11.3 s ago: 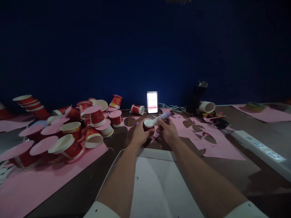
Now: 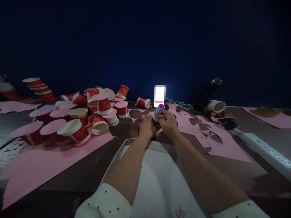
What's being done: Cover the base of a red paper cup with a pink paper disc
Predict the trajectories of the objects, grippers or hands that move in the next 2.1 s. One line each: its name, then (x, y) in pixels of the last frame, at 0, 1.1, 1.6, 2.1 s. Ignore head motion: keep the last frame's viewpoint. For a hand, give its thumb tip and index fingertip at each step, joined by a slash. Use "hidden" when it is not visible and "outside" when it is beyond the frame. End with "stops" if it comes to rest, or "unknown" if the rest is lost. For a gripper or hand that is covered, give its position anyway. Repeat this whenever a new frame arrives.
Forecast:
purple glue stick: (159, 111) (162, 110) (160, 109) (169, 109)
right hand: (157, 115)/(155, 113) (159, 114)/(159, 110) (158, 114)/(159, 111) (166, 112)/(167, 109)

